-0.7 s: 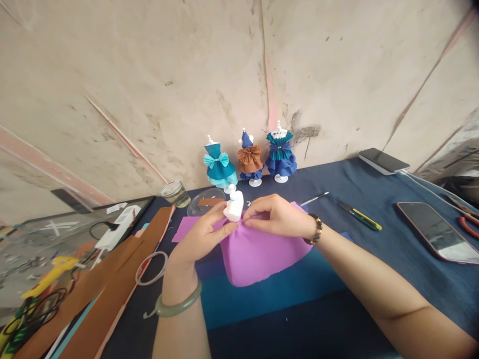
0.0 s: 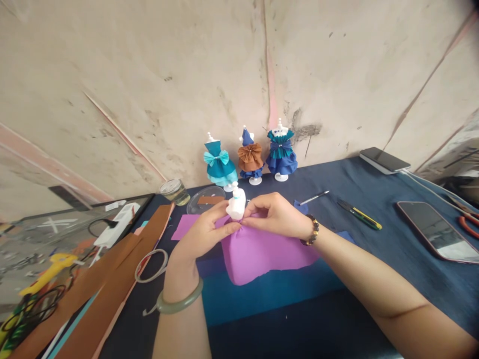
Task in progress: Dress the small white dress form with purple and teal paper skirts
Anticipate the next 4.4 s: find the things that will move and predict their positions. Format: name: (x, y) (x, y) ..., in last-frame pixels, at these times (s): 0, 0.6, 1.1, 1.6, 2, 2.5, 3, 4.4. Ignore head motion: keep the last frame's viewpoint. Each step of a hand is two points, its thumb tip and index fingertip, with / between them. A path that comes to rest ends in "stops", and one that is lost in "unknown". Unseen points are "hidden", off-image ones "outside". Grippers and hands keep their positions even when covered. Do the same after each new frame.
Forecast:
purple paper skirt: (262, 249) (265, 250) (262, 246) (259, 245) (262, 246) (262, 246) (261, 246) (263, 259)

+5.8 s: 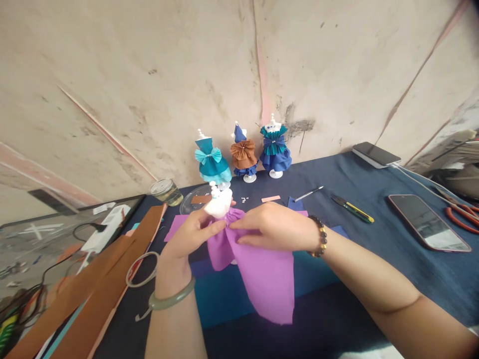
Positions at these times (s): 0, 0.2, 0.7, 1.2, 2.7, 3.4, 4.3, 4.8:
small white dress form: (219, 204) (218, 205) (226, 206) (230, 205) (236, 198) (235, 198) (183, 190) (192, 188)
purple paper skirt: (260, 269) (256, 273) (261, 259) (252, 263) (253, 255) (253, 255) (217, 219) (227, 218)
left hand: (228, 221)/(233, 204) (227, 220)/(234, 205) (232, 222)/(239, 210) (233, 224)/(234, 222) (235, 214)/(240, 213) (233, 214)/(236, 218) (195, 202)/(191, 217) (202, 201)/(199, 213)
right hand: (241, 240)/(237, 241) (239, 237)/(236, 238) (237, 223)/(237, 233) (234, 222)/(239, 223) (240, 213)/(246, 217) (240, 212)/(243, 215) (221, 243)/(212, 243) (240, 262)/(230, 257)

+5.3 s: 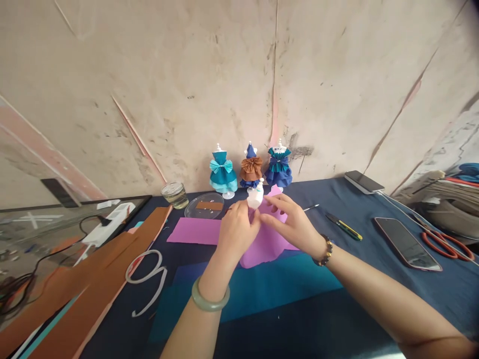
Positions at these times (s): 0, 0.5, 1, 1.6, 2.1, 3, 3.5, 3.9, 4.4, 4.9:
small white dress form: (255, 198) (262, 197) (265, 192) (247, 195) (228, 192) (225, 190) (231, 189) (228, 187) (255, 205) (259, 219)
purple paper skirt: (266, 240) (272, 236) (269, 231) (261, 234) (252, 219) (249, 226) (252, 223) (252, 219) (270, 246) (273, 263)
left hand: (253, 212)/(253, 210) (267, 215)/(264, 199) (251, 204)/(252, 201) (255, 205)/(251, 205) (237, 197)/(234, 200) (231, 194)/(231, 195) (238, 195)/(237, 199) (235, 195)/(234, 199) (252, 223)/(252, 209) (251, 224)/(252, 220)
right hand: (261, 214)/(259, 197) (263, 195)/(261, 199) (267, 185)/(257, 181) (251, 187)/(242, 177) (273, 199)/(266, 187) (282, 228)/(265, 214) (276, 233)/(260, 228) (277, 257)/(266, 244) (278, 214)/(267, 197) (264, 233)/(257, 212)

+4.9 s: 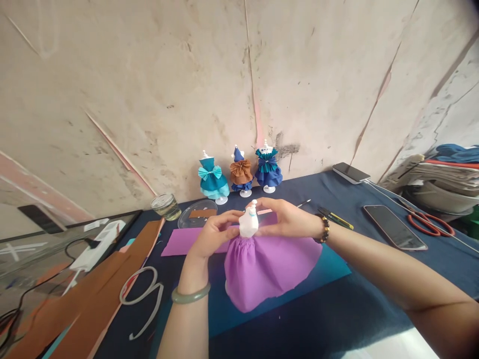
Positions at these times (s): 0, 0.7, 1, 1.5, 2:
small white dress form: (249, 222) (254, 218) (245, 205) (230, 203) (228, 205)
purple paper skirt: (266, 265) (261, 262) (263, 252) (253, 249) (251, 248)
left hand: (241, 229)/(243, 225) (244, 228)/(249, 220) (241, 224)/(244, 213) (233, 217)/(235, 212) (233, 218)/(233, 209)
right hand: (255, 237)/(246, 216) (253, 234)/(243, 216) (237, 220)/(243, 205) (240, 211)/(237, 193) (264, 219)/(266, 217)

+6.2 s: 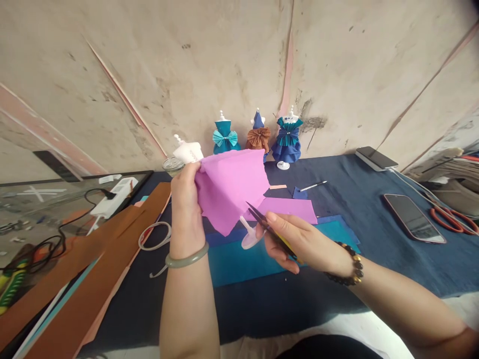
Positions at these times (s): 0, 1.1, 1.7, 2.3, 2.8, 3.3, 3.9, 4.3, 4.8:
small white dress form: (189, 155) (185, 147) (184, 145) (190, 148) (195, 150) (200, 152) (218, 154) (225, 157) (230, 156)
purple paper skirt: (232, 187) (240, 186) (251, 187) (256, 184) (260, 182) (258, 182) (268, 183) (274, 182) (282, 177)
yellow and black snips: (272, 231) (274, 224) (270, 221) (273, 222) (275, 224) (287, 231) (283, 221) (279, 212) (278, 210)
right hand: (264, 211)/(258, 243) (271, 211)/(264, 238) (275, 216)/(269, 244) (276, 215)/(272, 245) (277, 213)/(275, 244) (290, 212)/(269, 240) (287, 210)/(281, 237) (286, 211)/(286, 234) (286, 208)/(287, 232)

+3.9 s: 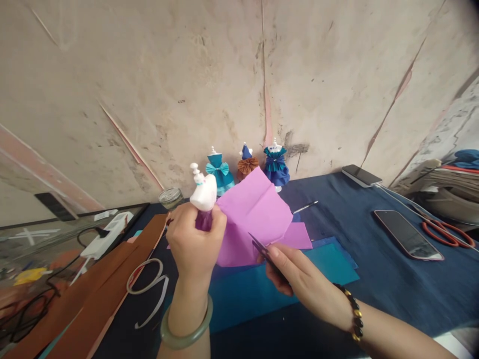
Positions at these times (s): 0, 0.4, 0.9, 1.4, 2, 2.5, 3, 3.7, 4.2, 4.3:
small white dress form: (204, 193) (210, 196) (213, 195) (222, 199) (225, 199) (232, 202) (230, 203) stops
purple paper skirt: (251, 215) (257, 215) (263, 210) (269, 212) (268, 211) (274, 215) (275, 216) stops
yellow and black snips: (266, 254) (263, 245) (263, 241) (265, 241) (265, 238) (267, 234) (265, 233) stops
left hand: (211, 209)/(210, 216) (216, 211)/(213, 221) (218, 212)/(217, 223) (226, 213)/(224, 224) (228, 214)/(227, 222) (234, 216)/(234, 222) (236, 216)/(237, 217) (237, 218)/(240, 213) stops
right hand: (268, 243)/(267, 271) (268, 244)/(273, 267) (269, 240)/(274, 264) (271, 240)/(276, 264) (271, 237)/(275, 262) (272, 234)/(278, 258) (271, 234)/(276, 259) (272, 232)/(276, 258) stops

